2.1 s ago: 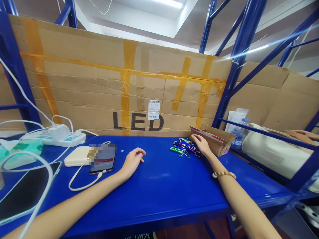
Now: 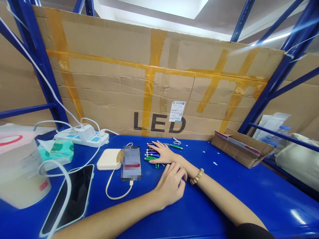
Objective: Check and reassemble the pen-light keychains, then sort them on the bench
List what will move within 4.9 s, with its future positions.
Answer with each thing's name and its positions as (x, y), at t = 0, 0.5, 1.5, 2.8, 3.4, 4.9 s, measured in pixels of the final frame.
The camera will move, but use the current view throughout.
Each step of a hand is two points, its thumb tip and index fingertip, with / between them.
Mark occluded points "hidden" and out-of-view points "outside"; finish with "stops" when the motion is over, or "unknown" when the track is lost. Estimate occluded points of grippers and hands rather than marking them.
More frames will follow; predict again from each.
green carabiner clip: hidden hidden hidden hidden (161, 164) (167, 171)
left hand: (179, 179)/(186, 182) (180, 178)/(174, 160) (167, 172)/(160, 159) (161, 177)/(167, 182) (161, 178)/(166, 184) (166, 163)/(167, 168)
right hand: (150, 163)/(148, 145) (178, 141)/(178, 142) (174, 149)/(174, 148) (158, 170)/(154, 159) (160, 166)/(158, 164) (172, 171)/(164, 167)

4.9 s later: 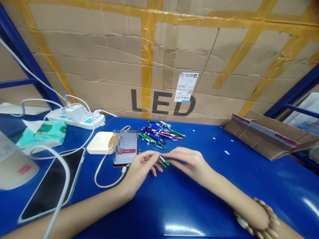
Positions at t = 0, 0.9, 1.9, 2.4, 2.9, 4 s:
left hand: (163, 153)/(164, 157) (162, 157)/(161, 157) (164, 159)/(165, 156) (161, 159)/(163, 161) stops
right hand: (169, 162)/(161, 157) (165, 162)/(162, 161) (170, 162)/(168, 161) (167, 165)/(162, 153) (165, 169)/(165, 167) (164, 167)/(157, 154)

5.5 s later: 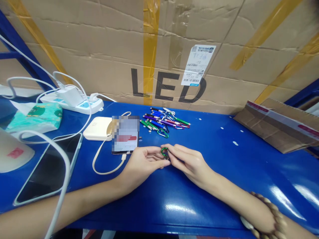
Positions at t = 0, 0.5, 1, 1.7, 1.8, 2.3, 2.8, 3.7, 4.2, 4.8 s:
green carabiner clip: (164, 153) (203, 138) (223, 130) (236, 132) (236, 132) (227, 132) (223, 131) (208, 127) stops
small metal ring cap: hidden hidden (166, 154) (171, 152) (171, 151) (207, 130) (204, 128) stops
left hand: (172, 163)/(172, 155) (171, 154)/(172, 154) (172, 157)/(170, 146) (172, 151)/(173, 159) (172, 149)/(172, 158) (164, 147)/(168, 150) (165, 152)/(166, 151) (165, 153)/(166, 154) (166, 157)/(168, 157) (164, 162)/(169, 164)
right hand: (170, 160)/(161, 150) (200, 131)/(193, 127) (224, 133)/(222, 131) (168, 159)/(164, 152) (168, 155)/(165, 151) (210, 130)/(207, 129) (222, 126)/(225, 131) (198, 125)/(196, 121) (170, 142)/(168, 139) (151, 141)/(148, 131)

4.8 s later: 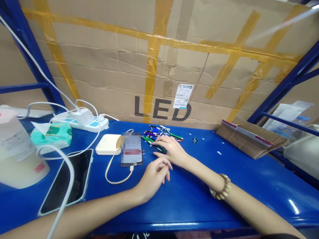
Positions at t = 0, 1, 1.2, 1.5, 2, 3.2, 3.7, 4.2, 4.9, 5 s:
right hand: (155, 152)/(152, 145) (193, 138)/(194, 140) (190, 136)/(191, 136) (154, 149)/(150, 142) (154, 148)/(154, 147) (188, 138)/(189, 139) (190, 136)/(192, 139) (192, 138)/(193, 140) (153, 152)/(150, 146) (156, 150)/(153, 146)

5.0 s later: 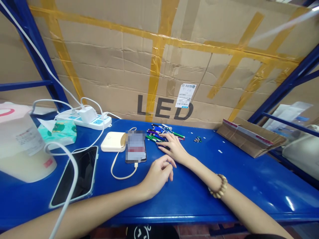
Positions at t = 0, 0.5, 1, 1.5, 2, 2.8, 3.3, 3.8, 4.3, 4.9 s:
green pen-light barrel: (157, 139) (157, 139) (157, 139) (157, 139) (176, 138) (202, 137) (199, 139) (203, 137) (205, 137) (209, 137)
right hand: (159, 148)/(156, 144) (165, 149)/(167, 148) (189, 135)/(191, 135) (173, 139)/(171, 133) (158, 150)/(155, 146) (205, 136)/(204, 134) (201, 141)/(201, 138) (205, 139)/(205, 136) (191, 130)/(190, 129) (164, 146)/(163, 142)

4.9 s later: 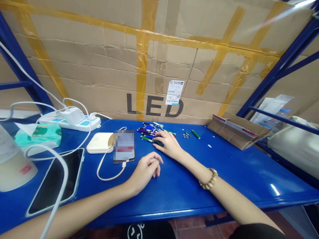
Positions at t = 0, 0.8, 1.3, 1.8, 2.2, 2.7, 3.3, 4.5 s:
green pen-light with carabiner: (149, 139) (168, 146) (171, 153) (169, 147) (169, 147) (170, 146) (170, 145) (166, 148)
left hand: (159, 162)/(162, 163) (155, 155)/(158, 155) (161, 162)/(165, 159) (159, 154)/(162, 151) (159, 152)/(160, 147) (160, 151)/(160, 147) (160, 152)/(154, 161) (159, 151)/(157, 161)
right hand: (153, 144)/(152, 141) (164, 152)/(163, 151) (166, 164)/(162, 161) (165, 156)/(160, 152) (164, 157)/(160, 148) (164, 155)/(159, 147) (167, 154)/(159, 149) (165, 156)/(155, 149)

